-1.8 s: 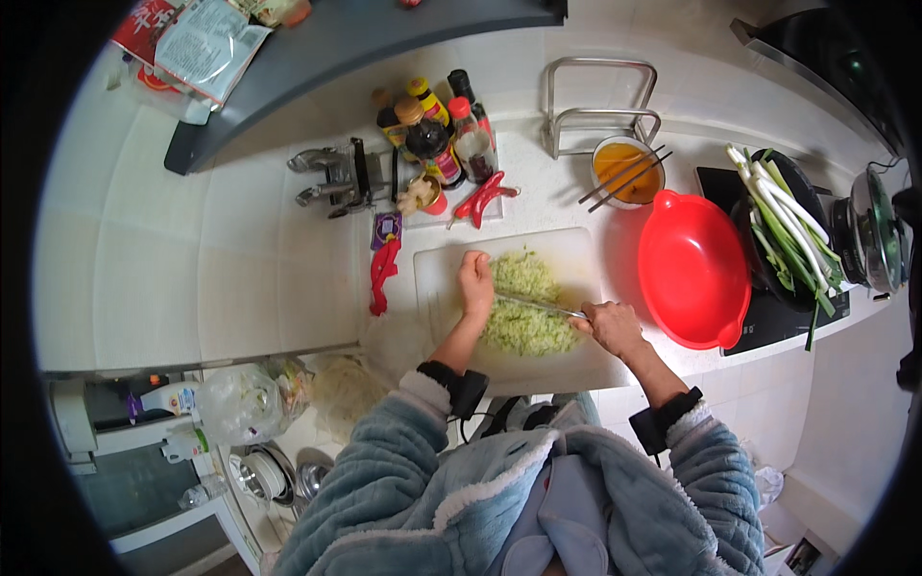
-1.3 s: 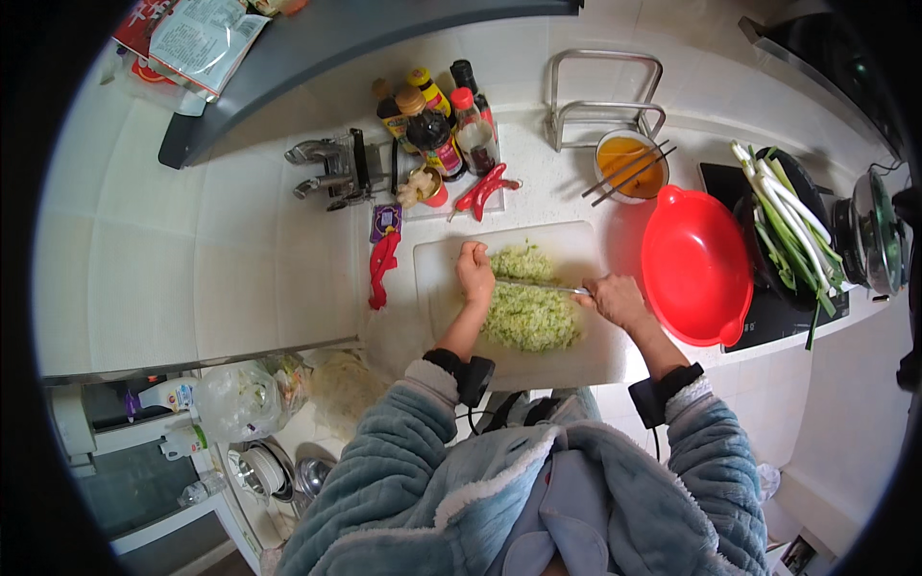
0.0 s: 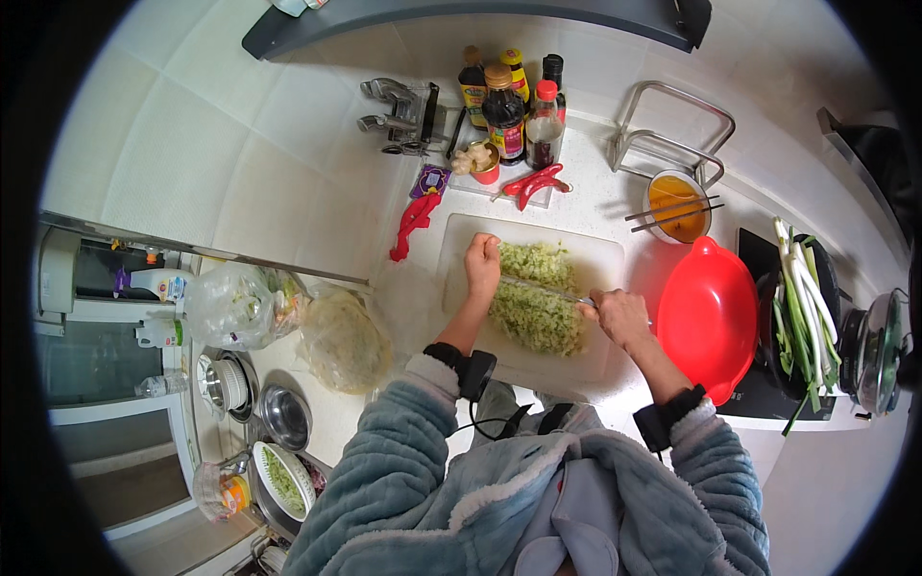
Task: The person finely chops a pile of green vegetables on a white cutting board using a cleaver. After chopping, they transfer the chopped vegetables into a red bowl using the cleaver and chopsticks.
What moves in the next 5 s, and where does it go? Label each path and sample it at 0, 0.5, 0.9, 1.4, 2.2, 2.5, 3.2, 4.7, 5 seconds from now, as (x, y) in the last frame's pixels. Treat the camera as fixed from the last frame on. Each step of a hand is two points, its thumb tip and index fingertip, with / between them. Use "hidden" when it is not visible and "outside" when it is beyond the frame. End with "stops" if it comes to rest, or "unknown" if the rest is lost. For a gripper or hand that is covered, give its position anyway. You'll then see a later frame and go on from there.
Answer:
steel cleaver: (543, 289) (546, 288) (549, 281) (552, 293) (556, 297) (550, 304) (546, 351) (545, 290) (552, 282)
left hand: (494, 245)/(495, 248) (495, 232)/(498, 236) (505, 224)/(508, 227) (511, 235)/(514, 239) (517, 235)/(518, 239) (511, 246)/(511, 250) (501, 305)/(504, 309) (509, 229)/(511, 231) (521, 219)/(520, 221)
right hand: (578, 313)/(597, 309) (575, 311)/(595, 310) (583, 306)/(603, 309) (579, 323)/(600, 326) (584, 321)/(604, 327) (577, 330)/(598, 333) (587, 374)/(604, 368) (573, 317)/(595, 327) (578, 310)/(599, 323)

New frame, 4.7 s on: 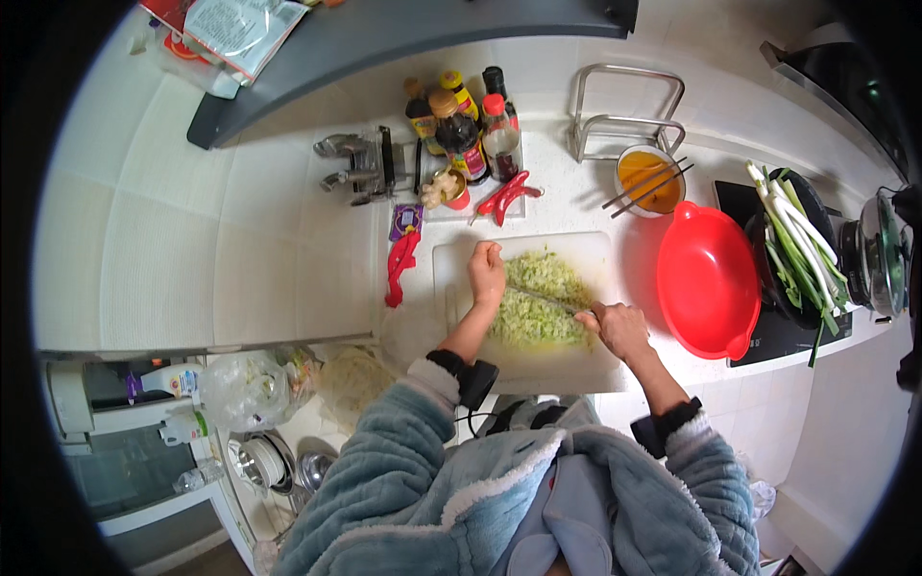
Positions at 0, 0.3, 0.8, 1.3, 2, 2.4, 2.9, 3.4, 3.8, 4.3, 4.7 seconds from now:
steel cleaver: (543, 297) (548, 287) (541, 293) (518, 314) (550, 319) (561, 318) (568, 313) (560, 313) (538, 310) (559, 311) (595, 307)
left hand: (493, 247)/(495, 248) (502, 234)/(502, 236) (500, 237)/(501, 240) (501, 237)/(502, 240) (536, 239)/(534, 242) (553, 237)/(551, 239) (563, 227)/(562, 229) (558, 226)/(557, 229) (517, 235)/(517, 238) (548, 226)/(547, 227) (603, 233)/(601, 237)
right hand: (576, 316)/(600, 319) (580, 308)/(603, 313) (575, 322)/(597, 325) (538, 357)/(556, 361) (567, 361)/(583, 364) (577, 359)/(592, 364) (584, 357)/(599, 363) (571, 355)/(586, 364) (555, 357)/(571, 359) (573, 358)/(590, 364) (595, 355)/(607, 365)

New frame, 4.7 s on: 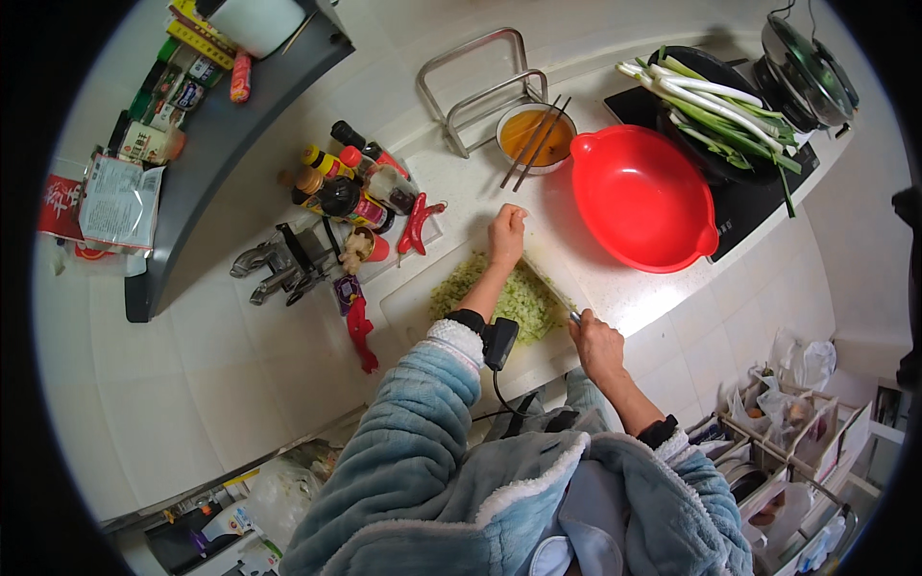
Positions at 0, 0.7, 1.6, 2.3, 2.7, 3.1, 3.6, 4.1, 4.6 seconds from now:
steel cleaver: (546, 281) (515, 304) (512, 308) (518, 290) (515, 302) (540, 302) (541, 308) (571, 298) (542, 285)
left hand: (519, 210)/(520, 214) (470, 241)/(473, 242) (458, 254)/(462, 257) (461, 246)/(464, 248) (464, 243)/(466, 247) (497, 226)/(499, 228) (485, 264)/(487, 261) (453, 301)/(459, 296) (431, 321)/(437, 318)
right hand: (569, 324)/(586, 327) (547, 336)/(564, 333) (554, 334)/(569, 327) (555, 311)/(577, 301) (545, 332)/(567, 326) (567, 338)/(588, 342) (584, 336)/(602, 330) (576, 357)/(588, 366) (530, 344)/(537, 356)

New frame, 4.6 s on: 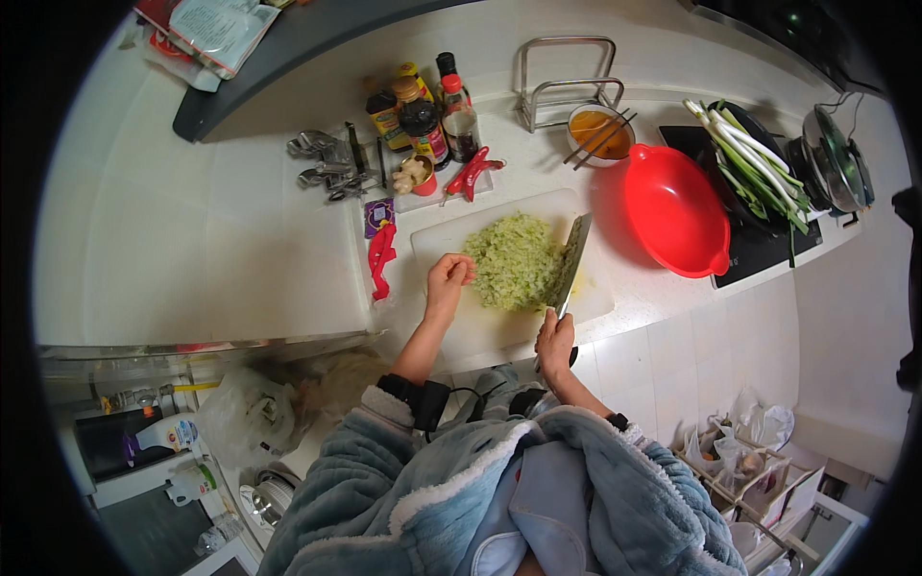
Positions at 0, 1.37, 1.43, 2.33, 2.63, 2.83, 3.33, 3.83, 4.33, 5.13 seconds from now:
steel cleaver: (572, 261) (535, 276) (535, 277) (519, 265) (518, 268) (531, 278) (520, 260) (519, 247) (528, 265) (518, 263)
left hand: (463, 263)/(470, 262) (471, 249)/(478, 250) (470, 252)/(477, 253) (455, 243)/(461, 242) (455, 247)/(460, 245) (462, 245)/(467, 244) (459, 239)/(464, 238) (459, 222)/(464, 225) (469, 231)/(475, 230) (465, 226)/(474, 228)
right hand: (548, 312)/(549, 327) (572, 281)/(587, 272) (571, 285)/(586, 274) (566, 275)/(579, 264) (562, 274)/(577, 261) (566, 288)/(579, 277) (560, 267)/(573, 253) (563, 257)/(578, 246) (563, 279)/(579, 272) (557, 277)/(575, 269)

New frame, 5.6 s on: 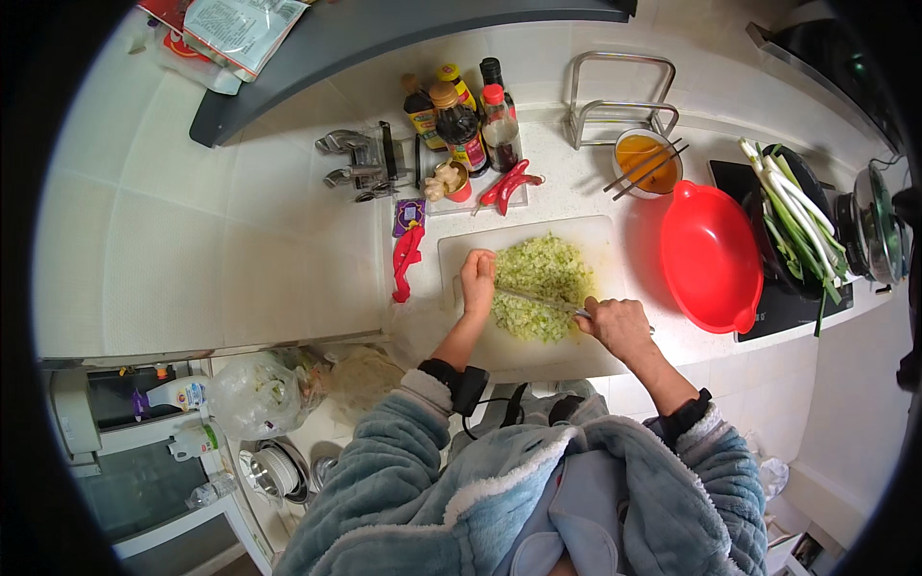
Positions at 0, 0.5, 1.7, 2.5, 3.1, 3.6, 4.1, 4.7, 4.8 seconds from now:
steel cleaver: (537, 298) (552, 292) (536, 294) (506, 301) (539, 309) (545, 297) (546, 283) (551, 335) (555, 343)
left hand: (489, 254)/(496, 259) (499, 246)/(507, 251) (490, 238)/(498, 243) (516, 227)/(522, 233) (480, 261)/(489, 263) (482, 262)/(490, 263) (486, 247)/(493, 248) (491, 303)/(499, 306) (496, 312)/(504, 315)
right hand: (580, 320)/(598, 313) (588, 308)/(606, 303) (575, 324)/(596, 319) (505, 352)/(515, 354) (578, 329)/(596, 321) (581, 307)/(596, 296) (590, 292)/(603, 283) (596, 343)/(616, 335) (596, 347)/(615, 338)

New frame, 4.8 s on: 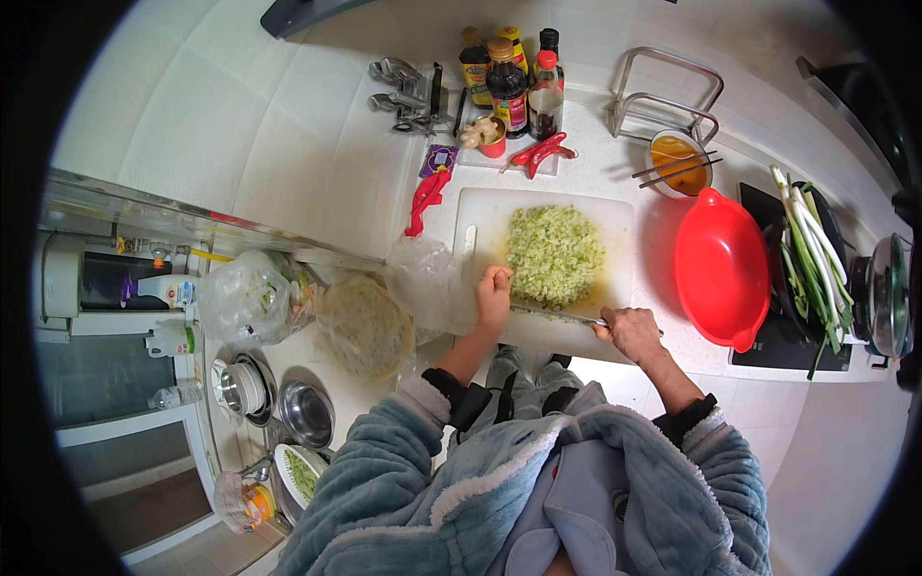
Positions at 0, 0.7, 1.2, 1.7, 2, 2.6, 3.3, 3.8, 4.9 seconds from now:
steel cleaver: (553, 312) (556, 276) (555, 261) (560, 259) (567, 253) (560, 272) (561, 262) (585, 278) (586, 284)
left hand: (502, 269)/(510, 274) (502, 230)/(511, 234) (505, 221)/(512, 225) (507, 209)/(514, 213) (515, 204)/(521, 211) (510, 220)/(518, 227) (510, 213)/(517, 220) (580, 201)/(584, 205) (611, 215)/(612, 221)
right hand: (593, 326)/(613, 323) (599, 290)/(615, 284) (597, 279)/(612, 273) (598, 275)/(612, 271) (603, 272)/(616, 269) (599, 289)/(612, 287) (601, 282)/(615, 280) (597, 328)/(612, 332) (579, 330)/(588, 342)

